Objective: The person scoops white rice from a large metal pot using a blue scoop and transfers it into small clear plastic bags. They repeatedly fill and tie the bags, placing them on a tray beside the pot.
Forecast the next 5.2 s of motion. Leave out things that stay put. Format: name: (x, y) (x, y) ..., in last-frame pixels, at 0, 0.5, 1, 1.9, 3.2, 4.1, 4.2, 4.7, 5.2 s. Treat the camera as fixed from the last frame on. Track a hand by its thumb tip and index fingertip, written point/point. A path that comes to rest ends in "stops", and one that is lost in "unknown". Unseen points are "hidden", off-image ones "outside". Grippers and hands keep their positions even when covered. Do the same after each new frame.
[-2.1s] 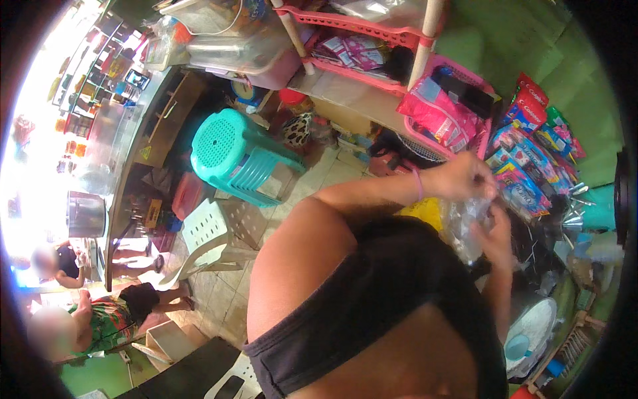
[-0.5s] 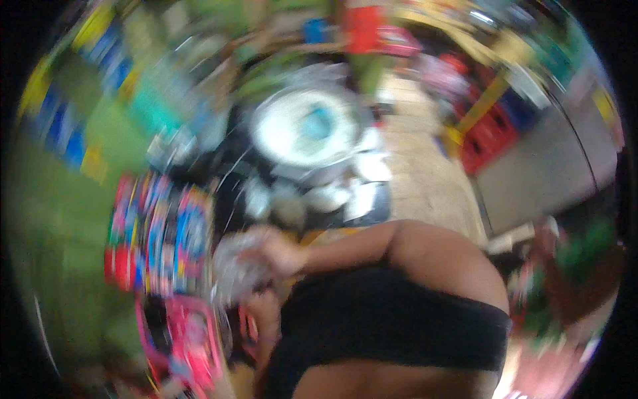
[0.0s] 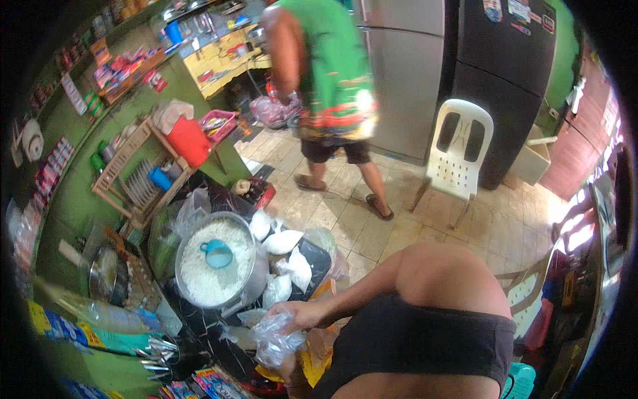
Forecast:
clear plastic bag: hidden hidden hidden hidden hidden (330, 245) (325, 262) (326, 354) (298, 342)
crumpled bunch of clear plastic bags: (276, 339) (324, 268) (373, 165) (337, 108) (334, 154) (317, 202) (320, 211) (350, 299) (323, 292)
left hand: (282, 337)/(268, 333) (329, 271)/(318, 268) (372, 185)/(366, 186) (316, 120)/(318, 128) (355, 181)/(352, 195) (337, 266)/(333, 272) (336, 284)/(334, 292) (327, 385)/(332, 384) (304, 377)/(310, 376)
right hand: (280, 335)/(271, 326) (338, 253)/(334, 251) (392, 156)/(392, 160) (345, 103)/(346, 107) (349, 151)/(345, 156) (308, 226)/(301, 231) (310, 240)/(307, 248) (325, 325)/(323, 326) (282, 300)/(275, 295)

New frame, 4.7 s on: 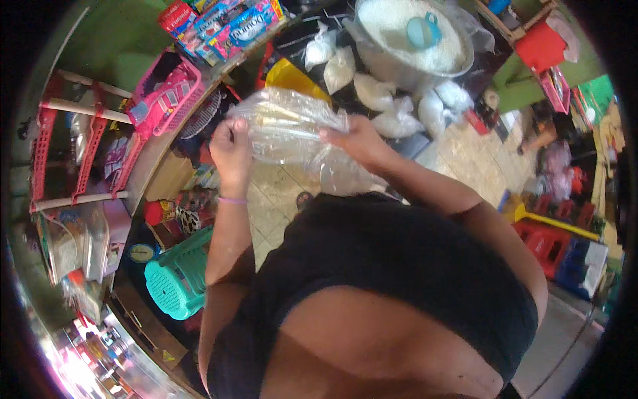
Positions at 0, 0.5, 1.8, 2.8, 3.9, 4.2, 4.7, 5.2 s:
clear plastic bag: (284, 125) (307, 96) (298, 65) (304, 65) (332, 70) (281, 18) (287, 36) (287, 40)
crumpled bunch of clear plastic bags: (347, 173) (366, 142) (331, 135) (366, 77) (437, 66) (457, 64) hidden hidden
left hand: (244, 118)/(245, 124) (262, 97)/(263, 103) (296, 57)/(290, 50) (274, 53)/(282, 47) (298, 47)/(311, 44) (254, 25)/(264, 4) (262, 43)/(268, 20) (265, 49)/(267, 24)
right hand: (321, 131)/(322, 131) (367, 87)/(374, 83) (324, 131)/(329, 113) (331, 83)/(338, 77) (353, 103)/(358, 89) (448, 53)/(470, 41) (440, 40)/(429, 15) (426, 44)/(432, 35)

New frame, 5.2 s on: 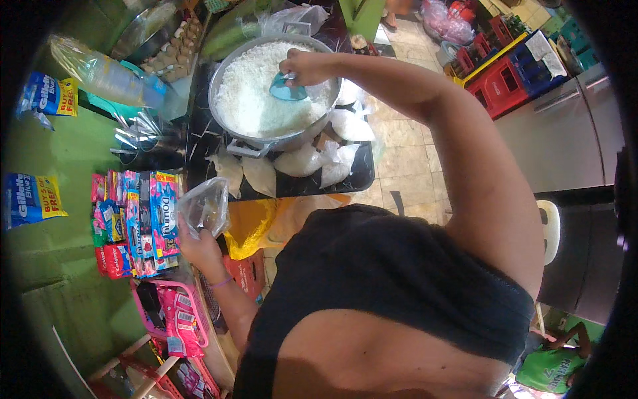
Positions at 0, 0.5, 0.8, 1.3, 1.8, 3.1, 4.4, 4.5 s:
blue plastic scoop cup: (287, 88) (290, 90) (293, 89) (291, 87) (294, 34) (297, 47) (267, 128) (267, 127)
clear plastic bag: (204, 206) (207, 211) (211, 214) (197, 206) (210, 213) (210, 222) stops
left hand: (201, 231)/(179, 212) (201, 233)/(182, 214) (203, 234)/(186, 213) (195, 230)/(173, 215) (208, 237)/(187, 221) (206, 245)/(186, 230) (206, 243)/(188, 225) (206, 242)/(189, 225)
right hand: (288, 88)/(282, 73) (296, 98)/(296, 86) (304, 96)/(308, 86) (291, 93)/(303, 86) (304, 46)/(302, 38) (308, 60)/(306, 56) (271, 130)/(273, 126) (272, 130)/(274, 125)

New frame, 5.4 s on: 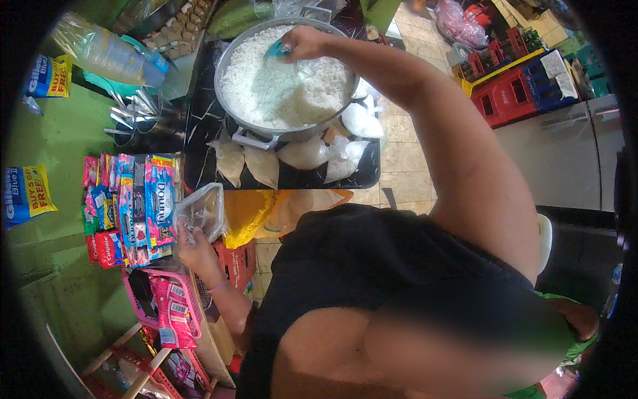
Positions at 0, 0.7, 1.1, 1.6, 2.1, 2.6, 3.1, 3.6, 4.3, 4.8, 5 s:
blue plastic scoop cup: (278, 50) (269, 101) (276, 110) (258, 58) (258, 88) (269, 108) (311, 26) (318, 82) hidden hidden hidden
clear plastic bag: (200, 212) (203, 218) (208, 217) (195, 220) (202, 215) (201, 190) (196, 98) (299, 103) (294, 107) (296, 105) (301, 68)
crumpled bunch of clear plastic bags: (307, 68) (306, 91) (306, 107) (285, 72) (287, 100) (299, 106) (350, 52) (341, 120) (338, 111) (336, 105) (343, 86)
left hand: (196, 229)/(180, 219) (197, 236)/(182, 223) (200, 234)/(186, 222) (196, 241)/(174, 228) (200, 236)/(178, 223) (196, 214)/(176, 193) (201, 114)/(173, 88) (305, 79)/(289, 53) (281, 85)/(285, 48) (307, 83)/(307, 48) (302, 68)/(300, 38)
right hand: (287, 62)/(287, 51) (286, 108)/(282, 104) (287, 111)/(291, 108) (266, 66)/(272, 61) (267, 99)/(268, 90) (276, 98)/(280, 98) (342, 15)/(328, 15) (329, 90)/(328, 84) (315, 83)/(317, 76) (319, 83)/(320, 70) (319, 52)/(319, 37)

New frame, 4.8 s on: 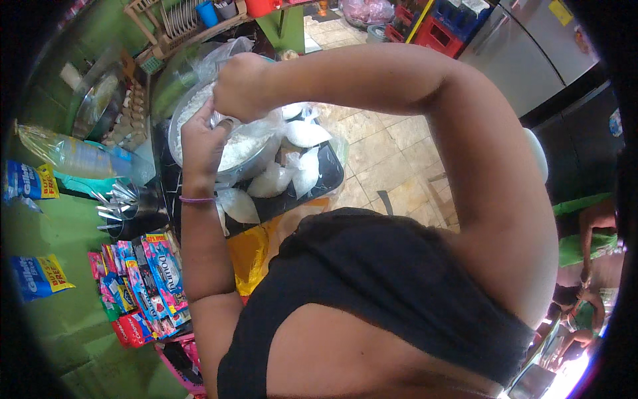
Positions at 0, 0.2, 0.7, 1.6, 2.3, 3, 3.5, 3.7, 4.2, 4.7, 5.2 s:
blue plastic scoop cup: hidden hidden (265, 40) (185, 118) (199, 151) (168, 135) (163, 120) (160, 125) (178, 88) (220, 123) (208, 119)
clear plastic bag: (231, 140) (222, 109) (207, 114) (164, 270) (172, 268) (154, 207) (178, 160) (183, 162) (169, 167) (169, 169) (166, 174)
crumpled bunch of clear plastic bags: (261, 125) (259, 108) (300, 49) hidden (225, 147) (204, 130) (213, 115) (217, 110) (227, 97) hidden hidden
left hand: (231, 119)/(222, 93) (221, 109)/(212, 88) (184, 118)/(178, 101) (145, 290)/(135, 281) (158, 293)/(147, 282) (145, 219)/(125, 205) (160, 159)/(142, 142) (158, 165)/(141, 148) (151, 189)/(135, 169) (156, 196)/(137, 173) (159, 202)/(141, 176)
right hand: (239, 115)/(237, 104) (228, 91)/(224, 81) (276, 31)/(269, 26) (191, 131)/(189, 123) (203, 152)/(203, 147) (170, 119)/(179, 116) (194, 144)/(191, 135) (182, 140)/(183, 129) (199, 83)/(194, 89) (232, 133)/(232, 119) (224, 136)/(225, 121)

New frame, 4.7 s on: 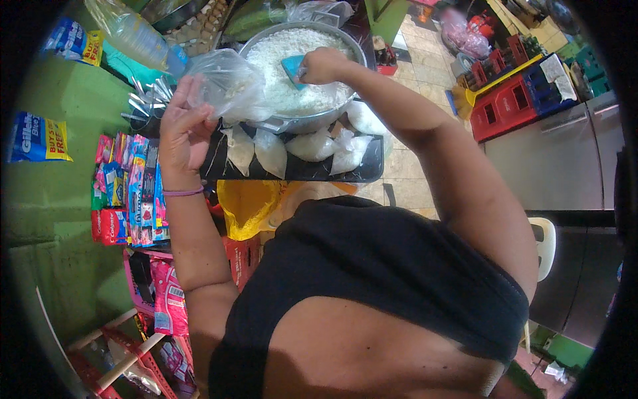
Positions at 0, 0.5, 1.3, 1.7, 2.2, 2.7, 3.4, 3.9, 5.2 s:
blue plastic scoop cup: (295, 70) (286, 60) (288, 81) stops
clear plastic bag: (229, 87) (224, 90) (228, 97) (192, 117) (167, 169) (186, 185) (193, 191) (186, 206) (201, 191)
crumpled bunch of clear plastic bags: hidden hidden hidden hidden (195, 115) (205, 133) (217, 155) (217, 183) (190, 147)
left hand: (204, 106)/(193, 76) (204, 114)/(196, 81) (195, 120)/(192, 81) (150, 137)/(155, 107) (137, 179)/(125, 171) (147, 197)/(150, 187) (152, 191)/(151, 182) (145, 203)/(146, 195) (180, 213)/(156, 205)
right hand: (302, 84)/(307, 71) (293, 83)/(300, 71) (226, 67)/(239, 57) (190, 42)/(199, 37) (155, 100)/(161, 101) (198, 149)/(193, 141) (191, 128)/(193, 133) (201, 173)/(178, 165) (185, 161)/(192, 148)

